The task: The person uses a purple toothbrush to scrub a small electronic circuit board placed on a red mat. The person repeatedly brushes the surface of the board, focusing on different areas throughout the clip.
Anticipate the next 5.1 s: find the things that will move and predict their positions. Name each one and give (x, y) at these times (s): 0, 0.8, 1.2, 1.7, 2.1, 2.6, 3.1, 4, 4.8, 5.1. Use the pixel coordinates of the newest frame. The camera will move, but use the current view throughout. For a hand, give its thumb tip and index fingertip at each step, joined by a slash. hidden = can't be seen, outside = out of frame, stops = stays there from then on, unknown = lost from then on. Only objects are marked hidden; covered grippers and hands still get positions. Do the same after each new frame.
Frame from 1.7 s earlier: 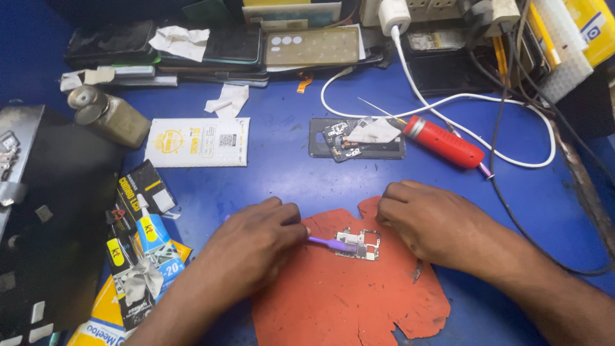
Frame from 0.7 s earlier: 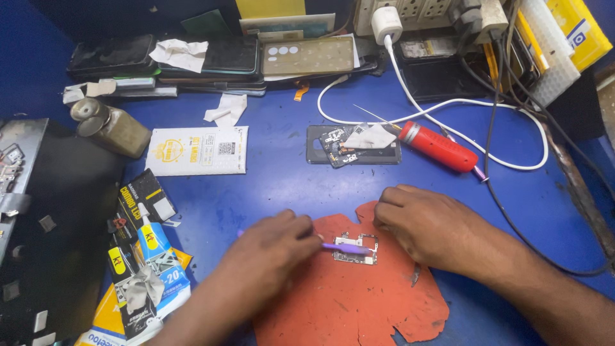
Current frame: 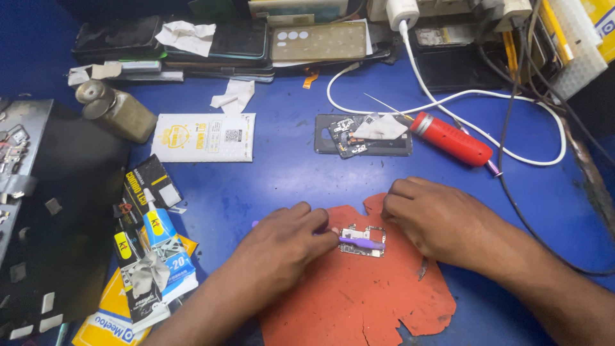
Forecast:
purple toothbrush: (352, 241) (335, 235) (338, 278) (398, 189) (397, 189) (382, 228) (375, 243) (359, 247) (368, 244) (365, 246)
small circuit board with silver shields: (362, 240) (362, 240) (363, 241) (363, 242) (365, 242) (352, 244) stops
left hand: (304, 249)/(324, 243) (301, 246)/(317, 236) (341, 267)/(341, 265) (337, 256)/(352, 221) (351, 260)/(350, 228) (342, 266)/(332, 232) (341, 272)/(334, 233) (335, 272)/(331, 238) (336, 271)/(334, 239) (337, 272)/(339, 239)
right hand: (405, 228)/(389, 213) (407, 225)/(394, 215) (368, 274)/(356, 241) (406, 208)/(401, 187) (421, 197)/(420, 176) (407, 235)/(403, 221) (403, 246)/(396, 231) (395, 250)/(389, 239) (399, 249)/(389, 238) (402, 248)/(391, 237)

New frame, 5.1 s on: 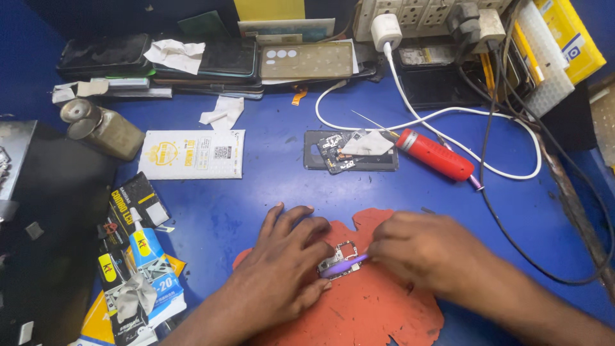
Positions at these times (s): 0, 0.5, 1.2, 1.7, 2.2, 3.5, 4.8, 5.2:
purple toothbrush: (352, 261) (356, 258) (347, 268) (362, 255) (359, 265) (347, 260) (343, 265) (348, 266)
left hand: (325, 288)/(327, 254) (324, 289)/(327, 259) (322, 288)/(329, 259) (299, 280)/(332, 257) (303, 278)/(331, 256) (306, 277)/(332, 257) (307, 273)/(330, 253) (302, 268)/(329, 247)
right hand: (387, 263)/(377, 252) (390, 259)/(381, 250) (388, 269)/(377, 256) (393, 260)/(383, 251) (389, 271)/(381, 258) (385, 268)/(378, 259) (377, 271)/(375, 257) (388, 271)/(381, 259)

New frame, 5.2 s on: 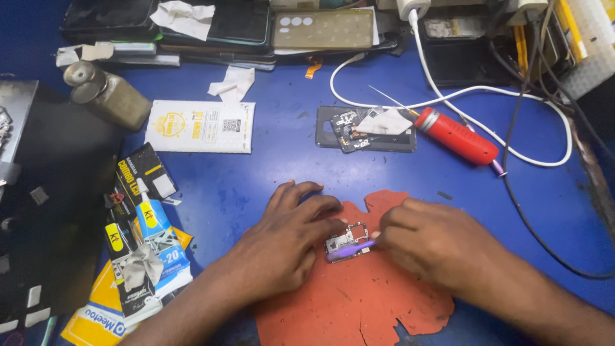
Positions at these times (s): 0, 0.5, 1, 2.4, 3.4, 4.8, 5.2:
purple toothbrush: (358, 247) (366, 237) (367, 238) (355, 248) (363, 247) (360, 241) (357, 251)
left hand: (311, 247)/(340, 226) (312, 239)/(328, 226) (314, 241)/(321, 234) (307, 242)/(330, 238) stops

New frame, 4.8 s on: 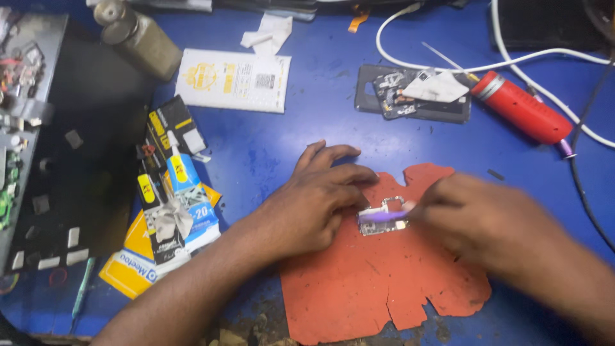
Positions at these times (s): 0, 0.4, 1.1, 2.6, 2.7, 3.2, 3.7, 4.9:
purple toothbrush: (392, 215) (387, 225) (403, 206) (403, 212) (391, 217) (406, 213) (386, 227) (384, 221)
right hand: (445, 239)/(429, 224) (441, 236)/(431, 223) (444, 223)/(420, 204) (440, 227)/(420, 209) (449, 243)/(430, 224) (440, 230)/(423, 212) (441, 237)/(430, 227) (437, 234)/(428, 223)

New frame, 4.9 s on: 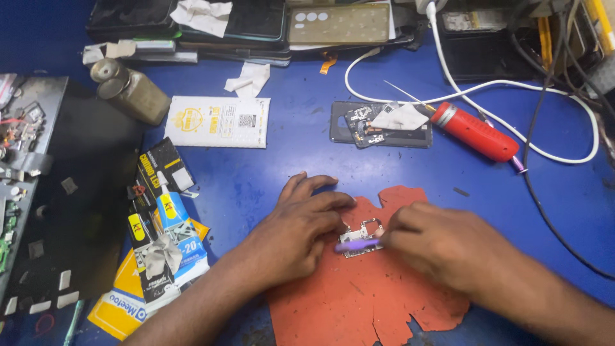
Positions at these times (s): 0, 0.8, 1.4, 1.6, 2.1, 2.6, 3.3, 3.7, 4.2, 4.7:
purple toothbrush: (365, 243) (386, 244) (381, 241) (365, 244) (388, 232) (372, 244) (383, 243) (385, 240) (369, 247) (377, 238)
right hand: (414, 251)/(405, 242) (421, 262)/(398, 245) (419, 259)/(396, 243) (420, 252)/(399, 239) (420, 242)/(401, 229) (426, 256)/(409, 242) (422, 260)/(408, 250) (417, 257)/(399, 241) stops

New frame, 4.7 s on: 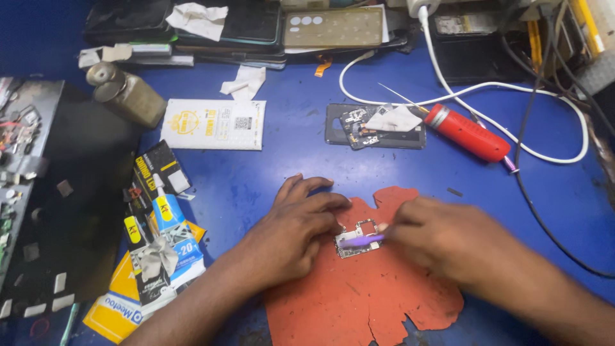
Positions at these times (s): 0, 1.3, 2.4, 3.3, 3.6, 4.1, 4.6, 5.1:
purple toothbrush: (370, 239) (366, 246) (384, 232) (382, 233) (381, 231) (364, 246) (382, 233) (365, 242)
right hand: (411, 255)/(395, 240) (417, 250)/(399, 238) (413, 241)/(398, 228) (419, 245)/(395, 231) (413, 240)/(396, 231) (422, 256)/(397, 242) (412, 240)/(400, 230) (418, 254)/(406, 243)

